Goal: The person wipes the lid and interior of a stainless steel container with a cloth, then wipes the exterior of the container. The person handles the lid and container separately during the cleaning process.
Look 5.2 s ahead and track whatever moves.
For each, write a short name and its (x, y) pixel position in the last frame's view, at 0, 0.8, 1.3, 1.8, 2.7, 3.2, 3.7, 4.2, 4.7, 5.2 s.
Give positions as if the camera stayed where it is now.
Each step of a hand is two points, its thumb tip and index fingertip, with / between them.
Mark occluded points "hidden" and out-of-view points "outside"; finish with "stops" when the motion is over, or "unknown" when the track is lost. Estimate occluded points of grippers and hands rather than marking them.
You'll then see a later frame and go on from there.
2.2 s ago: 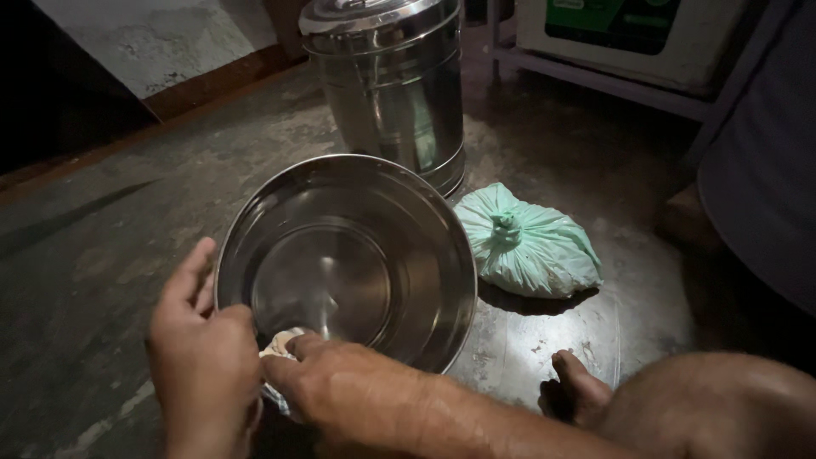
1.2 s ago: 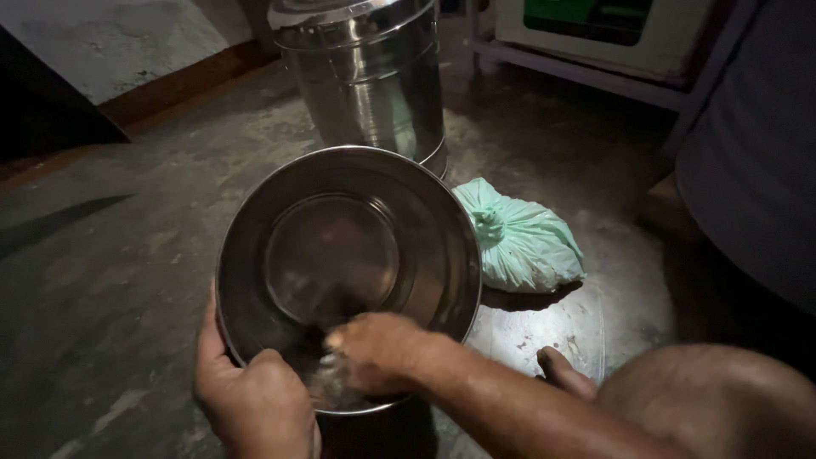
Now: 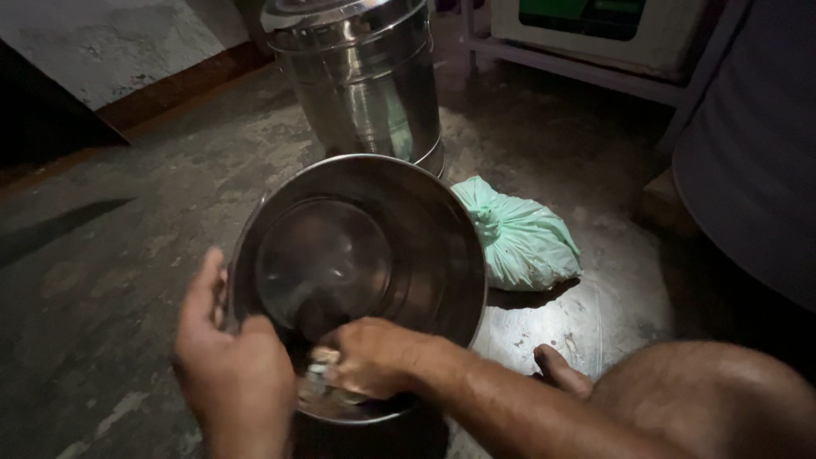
open stainless steel container: (357, 288) (341, 297) (345, 299) (349, 302) (345, 299) (344, 299) (340, 302) (341, 299) (334, 301) (332, 299)
crumpled white cloth: (321, 370) (327, 376) (290, 377) (311, 391) (300, 391) (294, 380) (296, 394) (342, 372) (340, 377) (286, 396)
left hand: (252, 318)/(207, 246) (241, 337)/(214, 253) (239, 333)/(218, 253) (246, 348)/(228, 264) (239, 337)/(220, 256) (241, 339)/(219, 261) (237, 343)/(212, 265) (240, 342)/(211, 267) (233, 341)/(202, 265) (218, 331)/(191, 264)
right hand: (339, 385)/(341, 386) (333, 392)/(342, 390) (272, 357)/(262, 360) (307, 383)/(302, 364) (284, 379)/(276, 360) (275, 370)/(262, 357) (290, 389)/(280, 362) (340, 389)/(352, 369) (349, 389)/(357, 373) (287, 397)/(289, 376)

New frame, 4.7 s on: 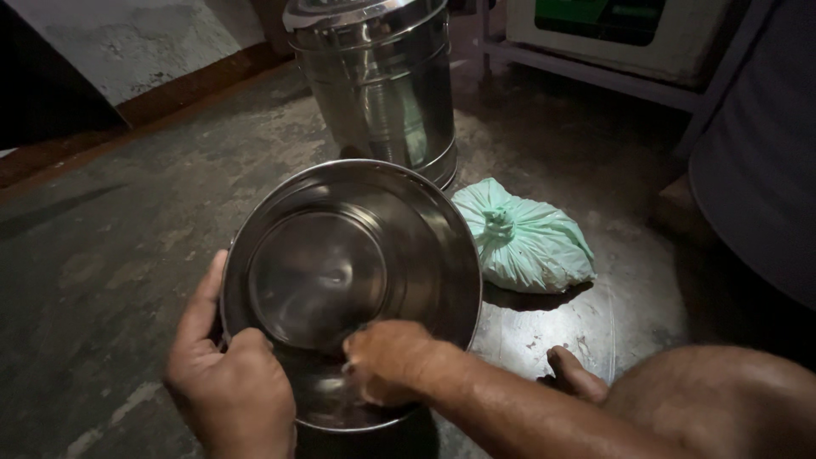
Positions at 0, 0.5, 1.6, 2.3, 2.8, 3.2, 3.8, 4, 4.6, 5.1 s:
crumpled white cloth: (351, 371) (298, 387) (345, 378) (341, 374) (353, 368) (297, 376) (299, 388) (297, 384) (297, 383) (305, 396)
left hand: (252, 328)/(224, 251) (238, 318)/(213, 251) (236, 317)/(237, 239) (240, 311)/(236, 237) (238, 311)/(231, 236) (245, 302)/(236, 224) (246, 314)/(241, 239) (241, 303)/(233, 229) (245, 317)/(238, 241) (244, 314)/(239, 235)
right hand: (360, 383)/(367, 368) (300, 387)/(301, 367) (333, 392)/(331, 373) (334, 391)/(332, 367) (350, 386)/(348, 359) (283, 370)/(267, 346) (293, 380)/(286, 359) (291, 381)/(274, 350) (287, 372)/(272, 352) (315, 393)/(309, 371)

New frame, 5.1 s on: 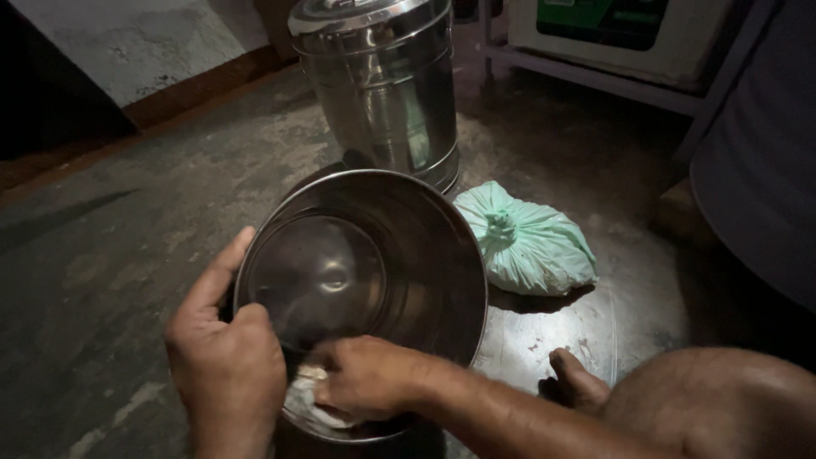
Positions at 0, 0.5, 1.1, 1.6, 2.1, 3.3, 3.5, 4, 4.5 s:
open stainless steel container: (360, 303) (358, 303) (344, 295) (337, 286) (350, 287) stops
crumpled white cloth: (309, 397) (347, 383) (326, 384) (359, 375) (355, 357) (301, 372) (304, 375) (312, 381) (294, 352)
left hand: (250, 314)/(246, 236) (244, 315)/(238, 234) (248, 353)/(190, 302) (238, 343)/(208, 255) (248, 342)/(220, 255) (249, 338)/(225, 255) (250, 340)/(229, 258) (253, 344)/(231, 261) (248, 331)/(228, 267)
right hand: (318, 393)/(313, 372) (350, 389)/(355, 388) (360, 452)/(343, 411) (357, 375)/(389, 371) (356, 385)/(361, 361) (285, 378)/(271, 343) (380, 370)/(386, 348) (316, 382)/(297, 352) (297, 361)/(271, 333)

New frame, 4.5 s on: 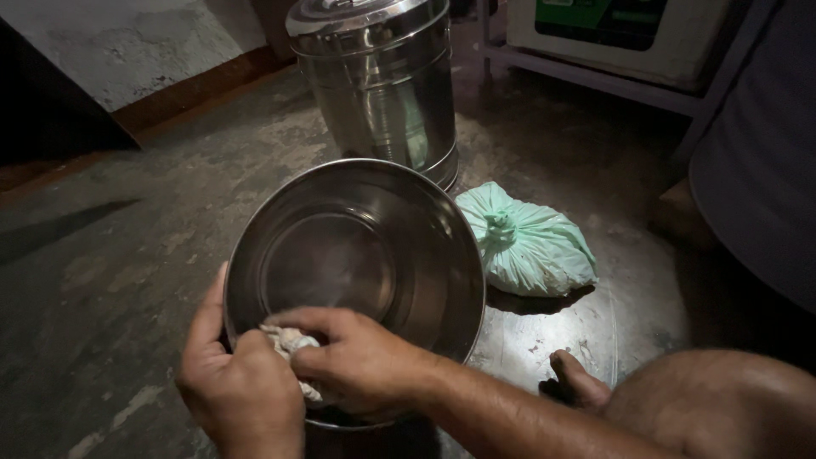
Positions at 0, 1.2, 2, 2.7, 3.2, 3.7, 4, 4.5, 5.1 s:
open stainless steel container: (354, 293) (363, 312) (362, 306) (361, 307) (368, 308) (363, 311) (362, 307) (359, 306) (380, 319)
crumpled white cloth: (296, 356) (372, 350) (356, 379) (348, 380) (292, 344) (314, 393) (304, 388) (292, 361) (354, 383)
left hand: (249, 335)/(228, 271) (252, 302)/(257, 230) (248, 315)/(246, 243) (250, 319)/(249, 243) (257, 320)/(258, 239) (252, 317)/(254, 238) (248, 331)/(248, 247) (252, 330)/(242, 255) (267, 283)/(251, 210)
right hand: (299, 365)/(272, 337) (388, 387)/(389, 369) (363, 387)/(368, 373) (345, 388)/(357, 378) (281, 367)/(276, 350) (324, 398)/(318, 371) (303, 392)/(293, 367) (284, 367)/(275, 359) (376, 405)/(378, 399)

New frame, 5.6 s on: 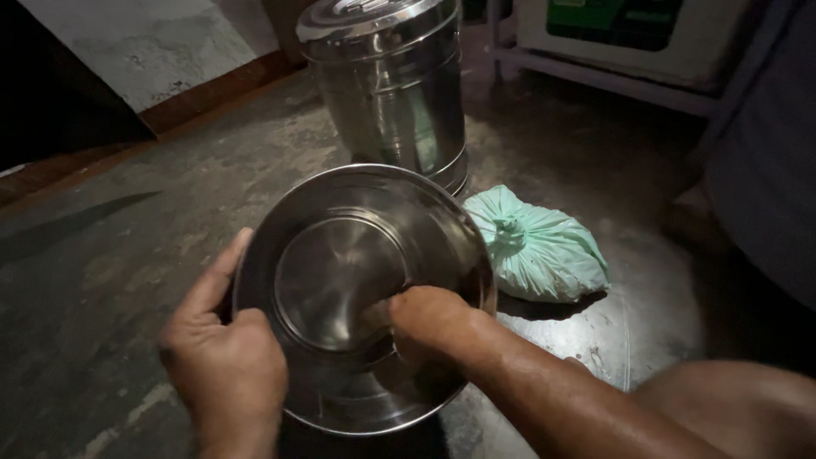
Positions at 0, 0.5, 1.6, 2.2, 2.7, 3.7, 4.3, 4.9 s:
open stainless steel container: (365, 298) (382, 294) (384, 292) (386, 295) (386, 292) (385, 295) (393, 297) (385, 292)
crumpled white cloth: (349, 377) (328, 370) (348, 376) (362, 377) (347, 379) (348, 380) (376, 369) (339, 380)
left hand: (248, 314)/(242, 230) (279, 326)/(268, 237) (282, 322)/(268, 236) (284, 326)/(271, 237) (286, 324)/(270, 238) (279, 323)/(270, 238) (288, 321)/(280, 234) (282, 317)/(271, 234)
right hand: (408, 349)/(377, 323) (316, 374)/(309, 355) (340, 380)/(342, 352) (356, 385)/(370, 375) (335, 381)/(334, 350) (348, 384)/(350, 369) (380, 385)/(377, 360) (333, 379)/(322, 357)

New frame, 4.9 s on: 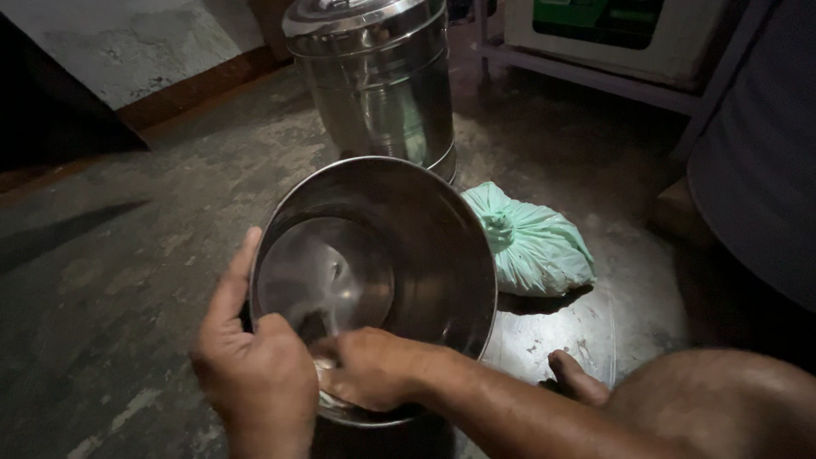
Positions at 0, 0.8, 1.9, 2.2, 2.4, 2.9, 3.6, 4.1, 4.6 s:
open stainless steel container: (371, 291) (351, 294) (372, 306) (370, 300) (370, 300) (379, 299) (378, 298) (378, 304) (367, 308)
crumpled white cloth: (326, 381) (358, 368) (359, 381) (305, 357) (332, 380) (293, 322) (304, 327) (337, 380) (347, 379)
left hand: (266, 319)/(254, 235) (236, 296)/(238, 213) (264, 337)/(249, 250) (269, 333)/(251, 245) (268, 337)/(253, 253) (274, 323)/(260, 242) (280, 303)/(260, 245) (280, 302)/(266, 247) (253, 282)/(269, 204)
right hand: (320, 380)/(309, 358) (371, 380)/(371, 361) (385, 405)/(384, 396) (290, 348)/(281, 347) (331, 380)/(330, 370) (298, 336)/(292, 337) (288, 330)/(276, 327) (344, 391)/(338, 376) (361, 394)/(363, 377)

